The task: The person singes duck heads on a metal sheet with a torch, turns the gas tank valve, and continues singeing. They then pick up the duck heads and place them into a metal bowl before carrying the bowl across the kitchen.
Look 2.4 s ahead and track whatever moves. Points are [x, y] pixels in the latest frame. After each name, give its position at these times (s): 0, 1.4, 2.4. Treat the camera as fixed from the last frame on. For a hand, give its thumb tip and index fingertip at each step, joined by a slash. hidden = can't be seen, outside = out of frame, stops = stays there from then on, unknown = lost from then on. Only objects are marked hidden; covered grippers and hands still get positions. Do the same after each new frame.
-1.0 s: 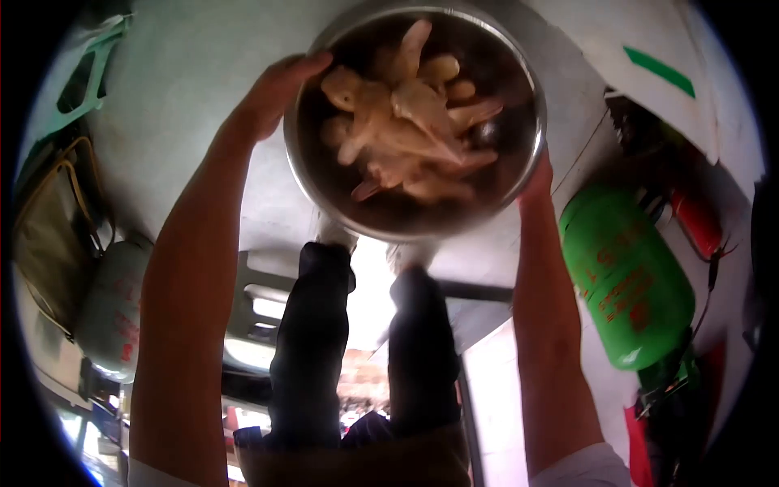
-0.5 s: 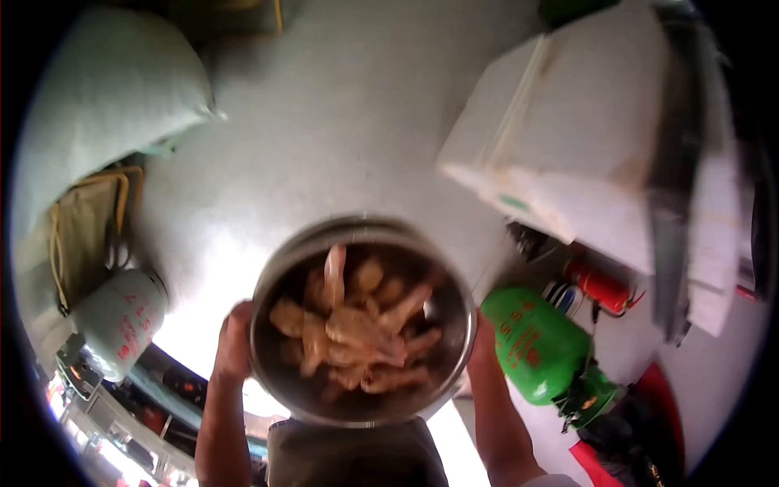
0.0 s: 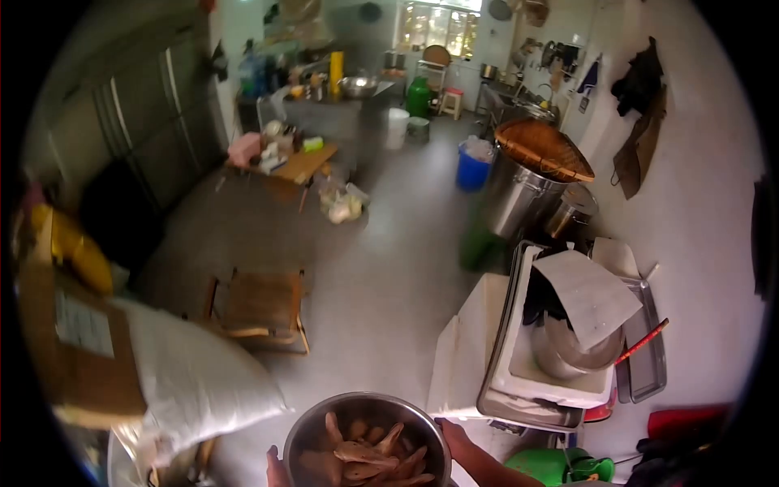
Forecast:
metal bowl of duck heads: [366, 453] [418, 131] [451, 87]
left hand: [271, 446]/[302, 450] [393, 105]/[401, 113] [436, 76]/[439, 82]
right hand: [433, 429]/[431, 426] [448, 145]/[444, 148] [471, 94]/[468, 95]

